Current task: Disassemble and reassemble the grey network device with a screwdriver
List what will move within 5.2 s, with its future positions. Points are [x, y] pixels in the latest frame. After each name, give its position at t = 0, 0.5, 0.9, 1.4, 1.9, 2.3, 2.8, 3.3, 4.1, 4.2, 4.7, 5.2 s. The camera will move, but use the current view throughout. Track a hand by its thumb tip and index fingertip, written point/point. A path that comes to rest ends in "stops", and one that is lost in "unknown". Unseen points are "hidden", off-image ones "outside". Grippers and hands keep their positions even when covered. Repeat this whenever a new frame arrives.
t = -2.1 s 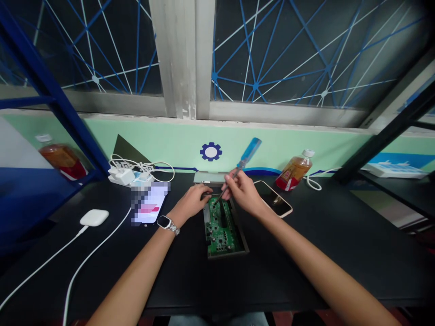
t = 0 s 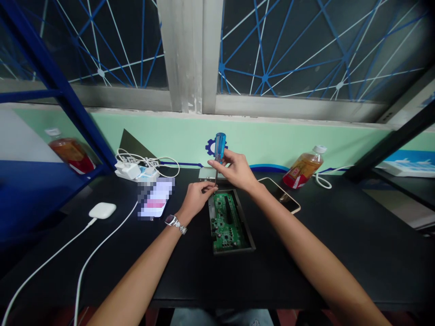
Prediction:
left hand: [218, 189]/[218, 188] [217, 186]/[222, 180] [217, 186]/[219, 182] [217, 185]/[217, 184] [222, 185]/[220, 181] [218, 186]/[220, 183] [219, 187]/[220, 187] stops
right hand: [211, 162]/[218, 165] [215, 162]/[213, 164] [214, 165]/[215, 166] [212, 174]/[218, 174] [213, 175]/[208, 175] [215, 174]/[215, 174] [211, 178]/[208, 176] [214, 176]/[214, 175] [214, 176]/[213, 175] [214, 176]/[211, 174] [215, 177]/[216, 176] [215, 177]/[215, 178]

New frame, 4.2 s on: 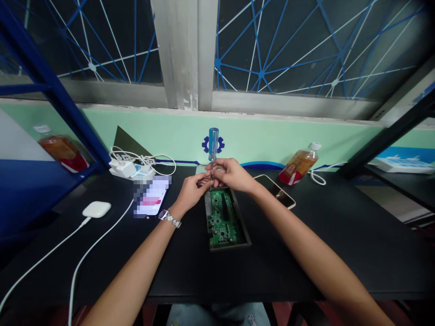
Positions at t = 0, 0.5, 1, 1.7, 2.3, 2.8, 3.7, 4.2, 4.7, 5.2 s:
blue-handled screwdriver: [213, 160] [214, 159] [214, 159] [263, 173] [262, 179] [262, 182] [269, 181] [265, 183] [270, 182] [291, 172]
small screw: hidden hidden hidden [217, 190] [219, 192] [217, 190] [193, 191] [188, 195] [190, 195] hidden
left hand: [214, 183]/[215, 182] [214, 184]/[216, 182] [217, 184]/[217, 184] [215, 194]/[217, 191] [218, 194]/[218, 195] [215, 193]/[216, 193] [192, 191]/[194, 192] [184, 197]/[189, 194] [183, 197]/[189, 197] [241, 229]/[246, 216]
right hand: [210, 173]/[207, 171] [211, 174]/[212, 173] [211, 174]/[211, 175] [247, 177]/[255, 176] [247, 183]/[254, 183] [248, 183]/[255, 183] [251, 181]/[260, 182] [247, 184]/[256, 184] [248, 183]/[257, 183] [268, 173]/[276, 174]

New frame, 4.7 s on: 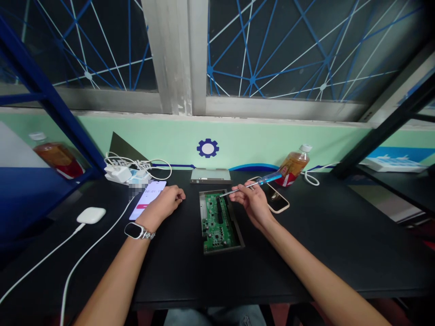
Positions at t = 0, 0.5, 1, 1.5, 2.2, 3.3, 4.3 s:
blue-handled screwdriver: [254, 185] [274, 175] [278, 172] [258, 178] [234, 212] [228, 190] [228, 190]
green circuit board: [218, 223] [219, 227] [223, 229] [212, 224] [209, 216] [211, 213] [212, 194]
grey metal device case: [220, 223] [221, 226] [222, 231] [212, 226] [210, 218] stops
left hand: [178, 201]/[184, 200] [233, 232]/[239, 218] [221, 207]/[217, 199] [206, 202]/[201, 193] [197, 198]/[193, 189] [197, 195]/[195, 188] [197, 183]/[201, 186]
right hand: [239, 186]/[248, 186] [258, 176]/[266, 176] [260, 174]/[268, 174] [252, 177]/[250, 182] [235, 208]/[238, 209] [211, 208]/[216, 212] [232, 192]/[238, 193]

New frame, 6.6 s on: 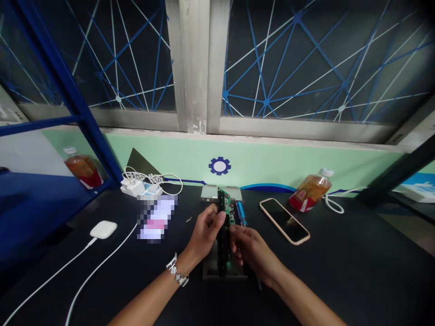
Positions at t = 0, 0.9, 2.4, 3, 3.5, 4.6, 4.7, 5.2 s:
green circuit board: [225, 231] [235, 232] [220, 233] [221, 218] [223, 224] [225, 221] [226, 221] [223, 225]
left hand: [224, 213]/[217, 222] [216, 202]/[216, 211] [219, 213]/[212, 223] [214, 204]/[216, 209] [215, 210]/[222, 208] [218, 211]/[221, 208] [212, 209]/[216, 204] [216, 217]/[218, 205]
right hand: [230, 225]/[233, 240] [230, 235]/[225, 231] [237, 240]/[250, 215] [235, 227]/[233, 213] [235, 226]/[230, 209] [239, 227]/[233, 211] [241, 223]/[235, 210] [231, 231]/[224, 216]

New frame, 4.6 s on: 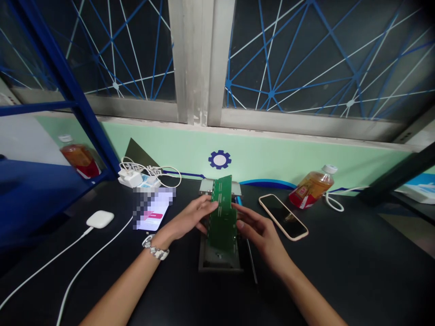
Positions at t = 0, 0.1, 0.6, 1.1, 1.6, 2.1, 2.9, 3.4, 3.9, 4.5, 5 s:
green circuit board: [223, 216] [224, 216] [221, 219] [226, 221] [232, 205] [225, 219] [226, 220] [223, 214] [223, 213] [231, 218] [225, 216]
left hand: [216, 205]/[220, 203] [210, 203]/[215, 198] [214, 211]/[217, 199] [212, 205]/[216, 195] [214, 207]/[209, 206] [221, 213]/[222, 218] [221, 212]/[219, 219] [216, 208]/[218, 205] [227, 217]/[214, 223] [228, 221]/[224, 227] [205, 194]/[212, 210]
right hand: [237, 222]/[232, 205] [240, 218]/[234, 205] [230, 226]/[222, 210] [239, 216]/[237, 201] [256, 213]/[243, 224] [230, 234]/[228, 216] [230, 231]/[227, 216] [238, 216]/[234, 214] [217, 251]/[225, 232] [223, 243]/[228, 235] [233, 243]/[234, 231]

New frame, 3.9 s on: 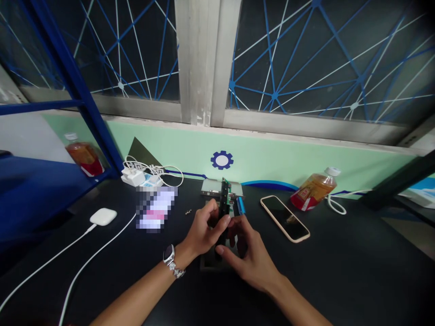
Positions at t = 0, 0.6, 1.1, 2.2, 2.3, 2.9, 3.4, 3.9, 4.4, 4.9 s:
green circuit board: [225, 213] [233, 218] [227, 216] [223, 223] [222, 224] [222, 224] [235, 217] [248, 230] [235, 224] [227, 207]
left hand: [229, 217]/[216, 222] [230, 221]/[226, 226] [208, 194]/[214, 210] [220, 203]/[217, 211] [220, 202]/[216, 211] [220, 202]/[215, 210] [228, 227]/[234, 213] [229, 242]/[228, 192] [218, 226]/[219, 184] [215, 211]/[210, 212]
right hand: [219, 250]/[227, 232] [226, 243]/[230, 235] [236, 243]/[236, 231] [243, 223]/[238, 202] [239, 226]/[238, 201] [234, 224]/[235, 210] [244, 217]/[244, 199] [246, 220]/[248, 197] [248, 221]/[239, 217] [241, 223]/[240, 220]

